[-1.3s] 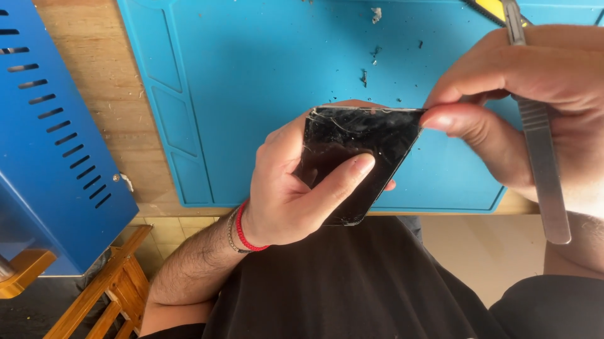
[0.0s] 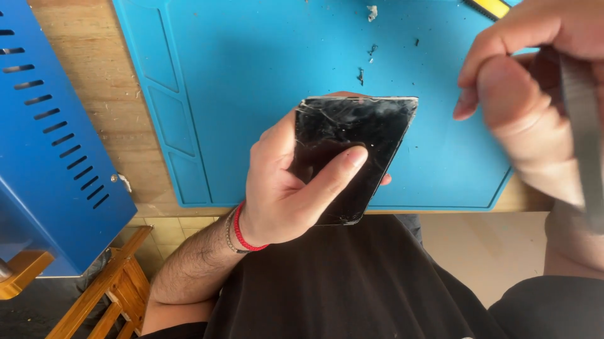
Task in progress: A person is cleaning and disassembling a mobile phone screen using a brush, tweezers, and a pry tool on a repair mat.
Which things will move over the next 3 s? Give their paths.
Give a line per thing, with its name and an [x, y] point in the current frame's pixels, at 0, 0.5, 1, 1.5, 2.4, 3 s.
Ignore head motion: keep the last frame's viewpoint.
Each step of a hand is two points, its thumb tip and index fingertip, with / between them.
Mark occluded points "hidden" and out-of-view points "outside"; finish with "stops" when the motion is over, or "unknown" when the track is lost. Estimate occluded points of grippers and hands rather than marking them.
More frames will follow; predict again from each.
left hand: [362, 153]/[362, 114] [356, 150]/[358, 113] [363, 154]/[370, 118] [359, 149]/[367, 111] [359, 153]/[365, 118] [351, 149]/[353, 112]

